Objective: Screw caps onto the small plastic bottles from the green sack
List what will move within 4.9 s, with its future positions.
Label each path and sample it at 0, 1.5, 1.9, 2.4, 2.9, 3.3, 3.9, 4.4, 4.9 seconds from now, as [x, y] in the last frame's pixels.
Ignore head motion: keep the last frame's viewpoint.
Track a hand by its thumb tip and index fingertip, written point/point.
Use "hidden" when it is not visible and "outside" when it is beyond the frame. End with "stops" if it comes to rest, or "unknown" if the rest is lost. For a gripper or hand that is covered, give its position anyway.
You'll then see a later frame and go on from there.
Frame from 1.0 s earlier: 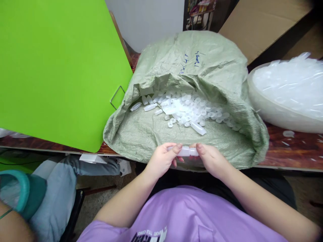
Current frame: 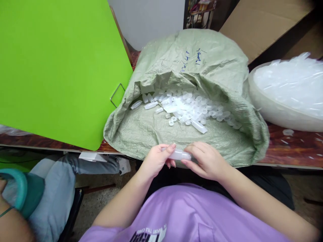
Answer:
small translucent plastic bottle: [151, 106] [151, 105] [178, 137] [177, 161] [178, 158] [179, 168] [176, 176] hidden hidden
small translucent plastic bottle: [136, 105] [136, 105] [136, 105] [136, 105] [136, 105] [136, 105] [136, 105] [145, 107] [158, 111]
small white bottle cap: hidden [181, 137] [193, 133] [184, 162] [187, 157] [189, 168] [181, 170] hidden hidden
small white bottle cap: hidden hidden hidden hidden hidden hidden hidden [189, 124] [191, 136]
left hand: [176, 145]/[176, 156] [151, 108]/[152, 105] [173, 145]/[176, 140] [179, 172]/[181, 171] [179, 165]/[174, 165] [185, 179]/[180, 177] [183, 187]/[182, 182] [144, 111]/[145, 107] [167, 114]/[162, 108]
right hand: [183, 161]/[183, 154] [179, 141]/[177, 138] [188, 139]/[186, 129] [191, 168]/[183, 163] [184, 161]/[181, 153] [181, 171]/[185, 166] [185, 128]/[187, 126] [188, 126]/[191, 123] [191, 141]/[189, 133]

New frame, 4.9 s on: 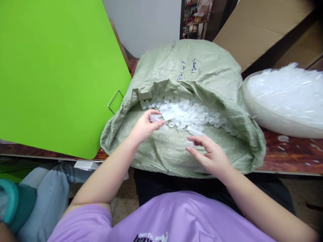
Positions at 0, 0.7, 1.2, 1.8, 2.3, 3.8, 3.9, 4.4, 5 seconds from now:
small translucent plastic bottle: [156, 120] [179, 165] [182, 165] [176, 162] [174, 190] hidden hidden hidden hidden
small translucent plastic bottle: [196, 132] [196, 132] [196, 132] [196, 132] [196, 132] [187, 159] [185, 163] [188, 163] [187, 185]
small white bottle cap: [190, 144] [187, 167] [192, 165] [185, 164] [182, 193] hidden hidden hidden hidden
small white bottle cap: hidden hidden hidden hidden hidden [200, 160] [197, 166] [199, 164] [200, 187]
left hand: [165, 122]/[161, 115] [184, 151]/[174, 158] [181, 151]/[174, 157] [176, 150]/[170, 157] [177, 181]/[173, 186] [192, 165]/[194, 154] [193, 173]/[195, 160] [193, 170]/[194, 159] [197, 197]/[191, 192]
right hand: [190, 149]/[187, 141] [194, 172]/[185, 168] [191, 161]/[187, 162] [182, 165]/[185, 168] [200, 129]/[203, 131] [211, 168]/[200, 164] [208, 174]/[196, 170] [200, 162]/[198, 170] [193, 188]/[196, 182]

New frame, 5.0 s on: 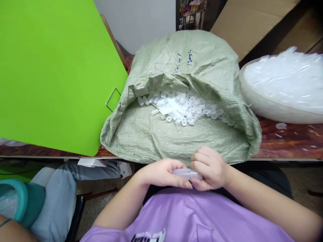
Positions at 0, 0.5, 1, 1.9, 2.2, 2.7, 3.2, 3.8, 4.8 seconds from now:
small translucent plastic bottle: hidden hidden hidden [179, 136] [174, 155] [177, 158] [179, 154] [175, 172] hidden
small white bottle cap: hidden hidden hidden [190, 134] [180, 159] [184, 159] [187, 154] [179, 170] hidden
left hand: [192, 184]/[187, 181] [190, 182]/[189, 174] [190, 190]/[191, 180] [176, 141]/[174, 141] [176, 166]/[173, 164] [174, 169]/[172, 167] [179, 163]/[176, 160] [184, 183]/[179, 180] [170, 117]/[176, 109]
right hand: [188, 177]/[192, 171] [179, 166]/[190, 175] [189, 125]/[192, 120] [190, 138]/[184, 131] [191, 166]/[177, 163] [184, 164]/[177, 157] [185, 156]/[185, 156] [176, 160]/[179, 160] [188, 128]/[187, 123]

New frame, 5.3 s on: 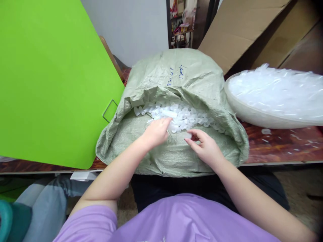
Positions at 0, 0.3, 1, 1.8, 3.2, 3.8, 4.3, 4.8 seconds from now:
small translucent plastic bottle: [169, 125] [172, 153] [173, 162] [171, 170] hidden hidden hidden hidden
small translucent plastic bottle: hidden hidden hidden hidden hidden [182, 154] [178, 179] [175, 186]
small white bottle cap: [188, 136] [179, 154] [182, 161] [178, 168] hidden hidden hidden hidden
small white bottle cap: hidden hidden hidden hidden [188, 138] [195, 150] [184, 180] [181, 189]
left hand: [165, 131]/[171, 121] [167, 159]/[171, 158] [168, 168]/[171, 167] [176, 179]/[171, 180] [173, 117]/[167, 118] [186, 162]/[181, 160] [183, 198]/[176, 189] [173, 205]/[172, 197]
right hand: [187, 140]/[186, 134] [186, 159]/[177, 156] [182, 163]/[179, 161] [173, 170]/[177, 170] [187, 140]/[186, 135] [195, 154]/[191, 146] [194, 188]/[182, 185] [190, 198]/[176, 194]

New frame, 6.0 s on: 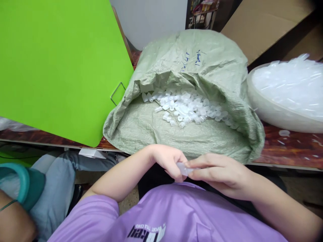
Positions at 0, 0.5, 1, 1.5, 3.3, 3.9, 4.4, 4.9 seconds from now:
small translucent plastic bottle: [182, 169] [185, 151] [184, 153] [176, 171] hidden hidden hidden hidden
small white bottle cap: [189, 171] [194, 151] [193, 153] [183, 168] hidden hidden hidden hidden
left hand: [179, 183]/[179, 177] [183, 155]/[179, 153] [180, 155]/[178, 153] [185, 183]/[178, 182] [172, 105]/[169, 95] [172, 110]/[162, 98] [166, 114]/[167, 101] [167, 114]/[167, 102]
right hand: [203, 176]/[186, 176] [195, 158]/[191, 144] [191, 158]/[190, 155] [181, 156]/[185, 159] [200, 134]/[198, 133] stops

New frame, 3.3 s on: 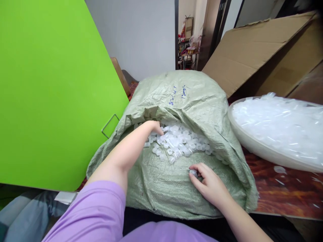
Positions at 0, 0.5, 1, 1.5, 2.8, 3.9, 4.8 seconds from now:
bunch of translucent plastic bottles: hidden hidden [158, 136] [159, 137] [156, 142] [172, 196] [181, 188]
small white bottle cap: [193, 173] [193, 173] [193, 172] [193, 173] [194, 174] [182, 194] [188, 199]
left hand: [163, 136]/[162, 125] [163, 143]/[154, 128] [157, 148]/[159, 132] [158, 147]/[159, 133] [157, 147]/[155, 141] [176, 203]/[176, 176] [182, 198]/[183, 175]
right hand: [191, 174]/[190, 172] [191, 174]/[189, 172] [191, 174]/[190, 172] [192, 174]/[190, 172] [192, 174]/[191, 172] [183, 200]/[173, 190] [201, 210]/[184, 202]

